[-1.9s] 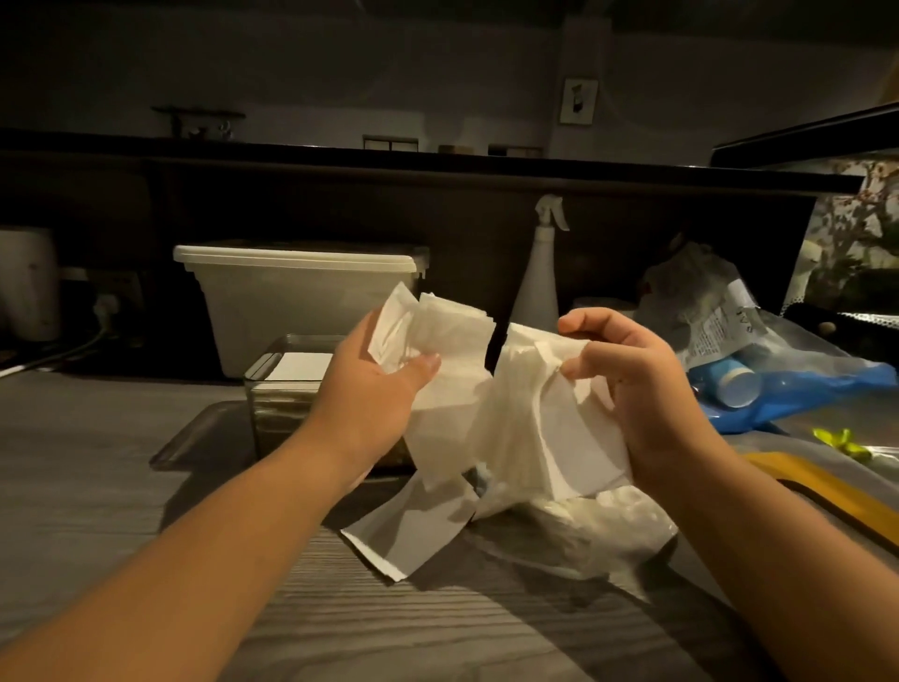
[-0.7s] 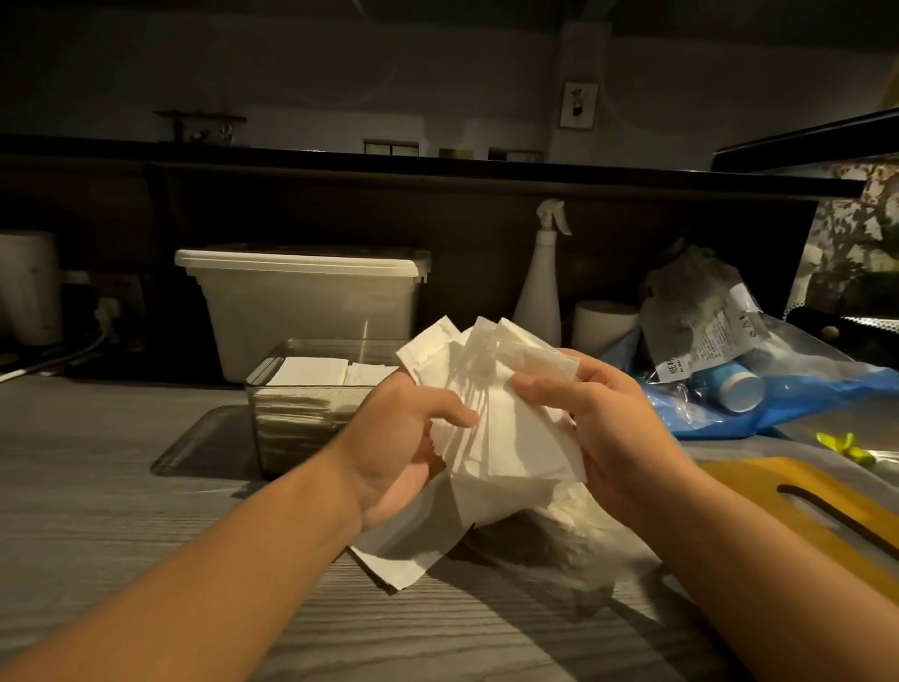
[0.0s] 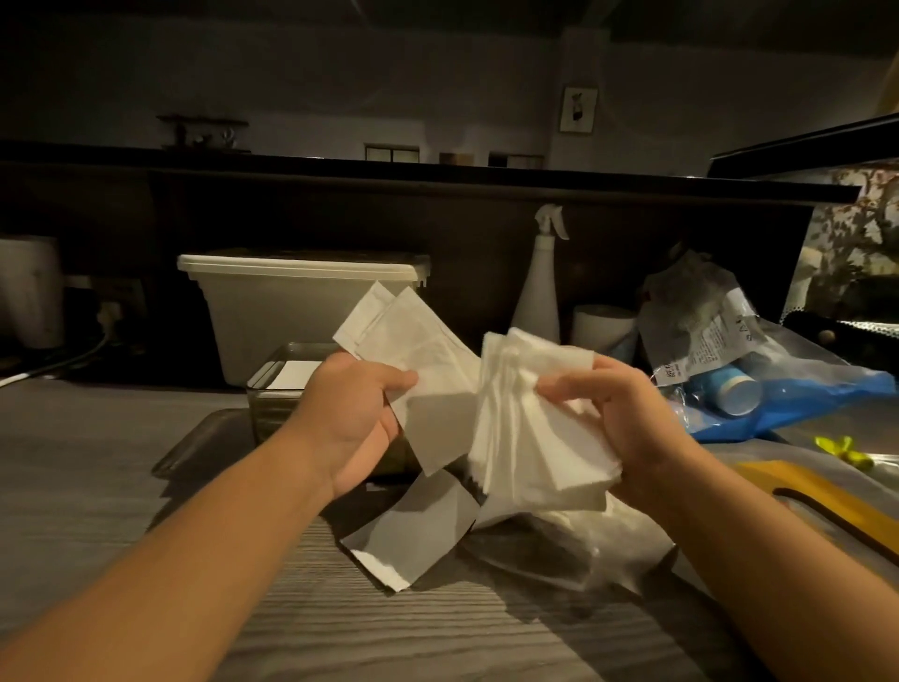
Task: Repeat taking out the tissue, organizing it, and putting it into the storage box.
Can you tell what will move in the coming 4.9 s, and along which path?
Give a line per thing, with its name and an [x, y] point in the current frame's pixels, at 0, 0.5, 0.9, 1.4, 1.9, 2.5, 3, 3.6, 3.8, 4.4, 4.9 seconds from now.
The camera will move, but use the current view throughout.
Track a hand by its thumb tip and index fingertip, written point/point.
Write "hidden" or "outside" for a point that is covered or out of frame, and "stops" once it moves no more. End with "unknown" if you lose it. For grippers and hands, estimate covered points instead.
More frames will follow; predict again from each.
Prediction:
stack of white tissues: [513, 415] [477, 429] [493, 424] [492, 430] [504, 420] [532, 405] [523, 421] [541, 425] [500, 441] [486, 416] [477, 390]
single white tissue: [410, 530] [410, 530] [410, 530] [410, 530] [410, 530] [410, 530] [416, 538] [457, 439] [425, 420] hidden hidden
left hand: [419, 365]/[415, 325] [430, 349]/[461, 358] [427, 353]/[459, 350] [435, 346]/[484, 361] [426, 349]/[474, 371] [438, 435]/[480, 424] [440, 486]/[468, 459] [458, 376]/[460, 386] [449, 376]/[461, 376] [485, 385]/[466, 330] [468, 408]/[423, 322]
right hand: [537, 399]/[525, 370] [476, 411]/[475, 380] [502, 406]/[495, 375] [488, 397]/[490, 378] [505, 402]/[504, 364] [535, 379]/[535, 352] [523, 389]/[522, 364] [556, 399]/[517, 356] [509, 420]/[493, 379] [502, 395]/[494, 361] [495, 409]/[518, 343]

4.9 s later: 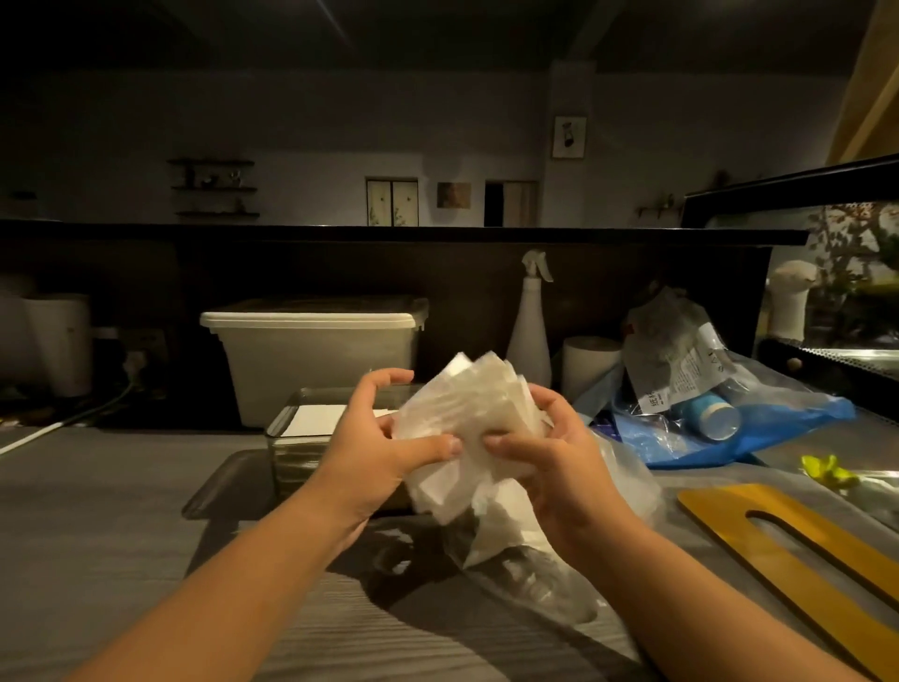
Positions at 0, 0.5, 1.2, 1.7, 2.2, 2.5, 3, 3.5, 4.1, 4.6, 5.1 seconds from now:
stack of white tissues: [466, 433] [351, 499] [355, 533] [362, 523] [368, 532] [376, 530] [378, 527] [375, 528] [375, 523] [375, 531] [364, 531]
left hand: [458, 450]/[418, 374] [343, 514]/[333, 459] [349, 578]/[351, 451] [344, 570]/[346, 439] [352, 543]/[342, 444] [358, 536]/[360, 458] [367, 547]/[359, 460] [371, 548]/[359, 466] [369, 532]/[362, 479] [348, 488]/[369, 476] [361, 537]/[364, 474]
right hand: [481, 450]/[502, 388] [363, 509]/[377, 451] [379, 565]/[378, 471] [388, 540]/[386, 450] [396, 538]/[394, 454] [448, 504]/[436, 476] [451, 465]/[456, 448] [440, 460]/[460, 433] [417, 480]/[427, 470] [401, 491]/[409, 485] [386, 507]/[400, 497]

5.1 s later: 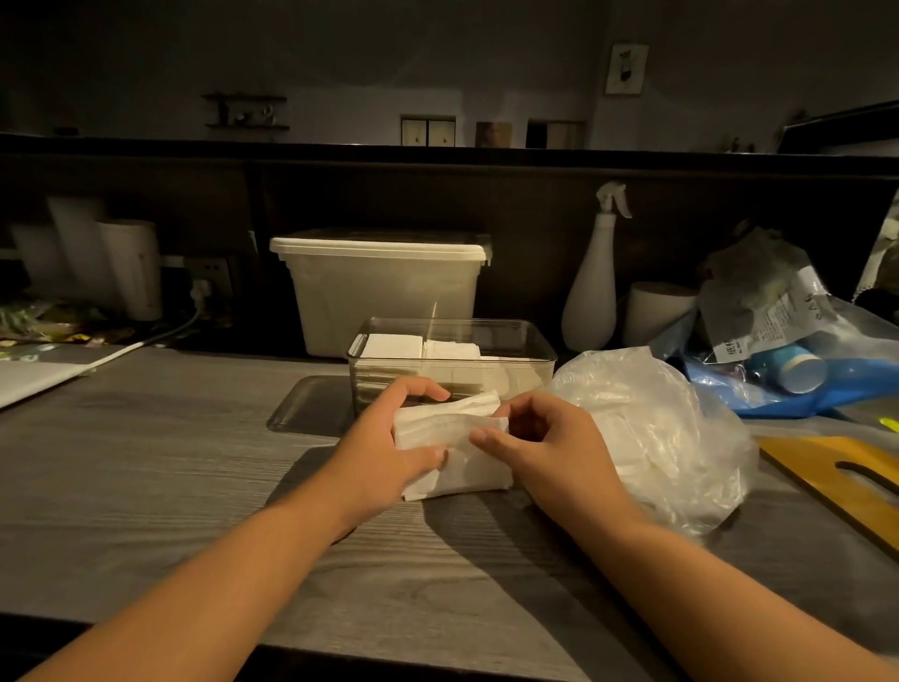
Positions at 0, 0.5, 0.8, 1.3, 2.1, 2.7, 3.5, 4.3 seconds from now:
stack of white tissues: [452, 449] [449, 448] [444, 450] [451, 453] [450, 454] [449, 422] [508, 279] [512, 332]
left hand: [447, 455]/[452, 396] [452, 465]/[445, 393] [454, 466]/[447, 391] [445, 467]/[449, 398] [417, 469]/[431, 390] [412, 444]/[399, 390] [471, 299]/[459, 280] [498, 354]/[482, 340]
right hand: [474, 428]/[488, 420] [474, 435]/[474, 405] [471, 432]/[468, 424] [462, 468]/[487, 384] [473, 468]/[476, 404] [475, 433]/[497, 429] [535, 262]/[543, 262] [503, 319]/[505, 311]

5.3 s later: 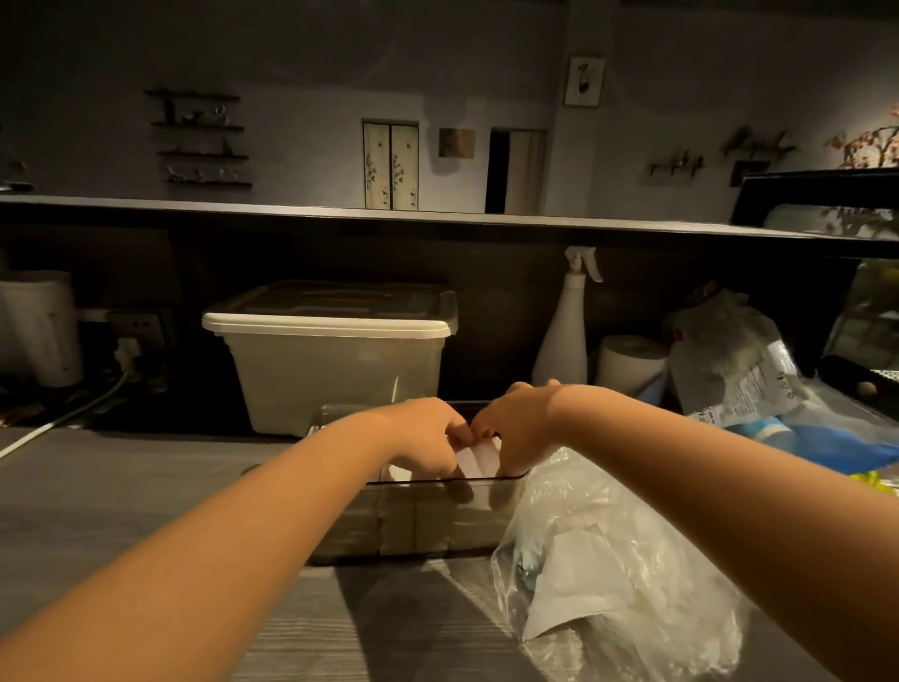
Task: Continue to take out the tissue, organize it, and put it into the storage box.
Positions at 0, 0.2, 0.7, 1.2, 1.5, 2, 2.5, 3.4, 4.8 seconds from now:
clear plastic bag of tissues: [615, 565] [615, 565] [615, 565] [634, 558] [615, 568] [630, 562] [637, 555] [643, 568] [665, 642]
left hand: [469, 481]/[481, 442] [478, 475]/[485, 434] [538, 482]/[544, 434] [587, 575]/[595, 536] [554, 552]/[582, 520] [611, 653]/[619, 633] [623, 652]/[667, 629] [572, 606]/[602, 576] [612, 574]/[586, 510]
right hand: [485, 493]/[472, 443] [482, 480]/[472, 432] [557, 496]/[543, 454] [587, 600]/[551, 553] [642, 517]/[612, 494] [648, 479]/[650, 509] [653, 532]/[656, 514] [635, 518]/[608, 478] [592, 520]/[566, 457]

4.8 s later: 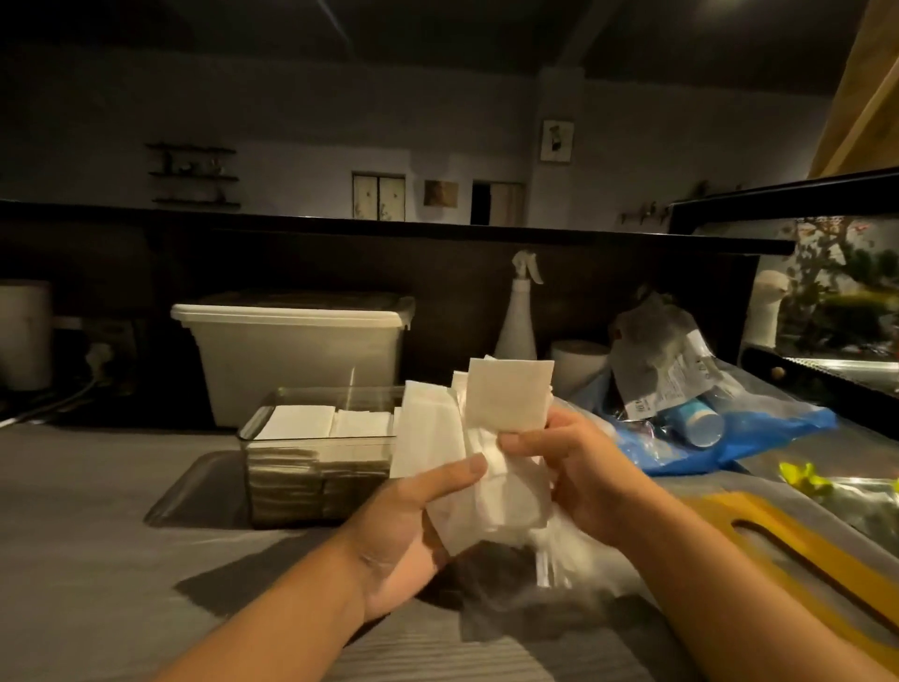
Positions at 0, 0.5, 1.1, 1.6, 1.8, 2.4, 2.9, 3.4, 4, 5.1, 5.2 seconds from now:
clear plastic bag of tissues: [559, 555] [559, 555] [576, 538] [539, 570] stops
bunch of white tissues: [478, 450] [478, 473] [459, 509] [461, 511] [464, 516] [450, 480] [449, 485] [447, 482] [441, 478] [454, 488] [453, 487]
left hand: [503, 479]/[498, 448] [508, 473]/[496, 465] [481, 515]/[475, 491] [477, 524]/[475, 495] [485, 538]/[485, 510] [457, 489]/[461, 466] [465, 471]/[475, 455] [465, 490]/[453, 464] [459, 484]/[451, 456] [449, 466]/[467, 464] [448, 464]/[467, 461]
right hand: [500, 452]/[487, 411] [525, 423]/[508, 418] [522, 529]/[516, 483] [502, 428]/[497, 420] [503, 430]/[504, 428] [502, 440]/[500, 436] [489, 448]/[493, 443] [468, 476]/[480, 436] [478, 485]/[484, 459] [492, 456]/[490, 445] [491, 451]/[492, 441]

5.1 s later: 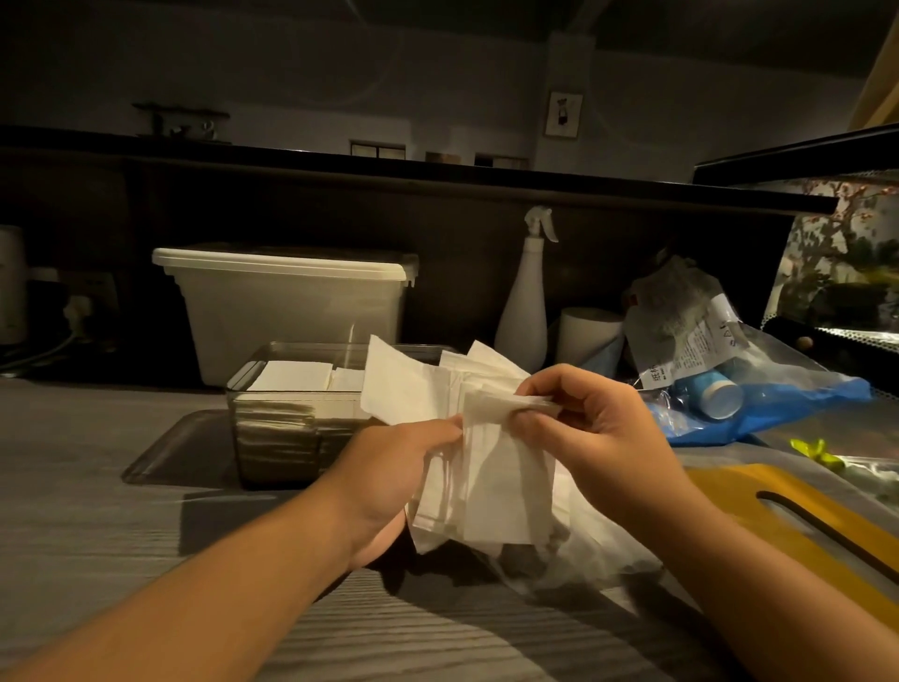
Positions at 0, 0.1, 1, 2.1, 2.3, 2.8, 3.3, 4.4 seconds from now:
bunch of white tissues: [466, 447] [466, 446] [462, 447] [470, 455] [471, 451] [483, 507] [484, 519] [478, 426]
left hand: [462, 424]/[481, 423] [460, 422]/[481, 420] [459, 414]/[480, 412] [478, 425]/[500, 428] [460, 427]/[486, 429] [453, 506]/[488, 487] [448, 521]/[475, 517] [460, 429]/[459, 366]
right hand: [510, 414]/[509, 401] [510, 408]/[510, 397] [510, 420]/[518, 408] [510, 414]/[521, 406] [556, 391]/[562, 381] [482, 423]/[485, 407] [477, 415]/[485, 408] [501, 410]/[499, 386]

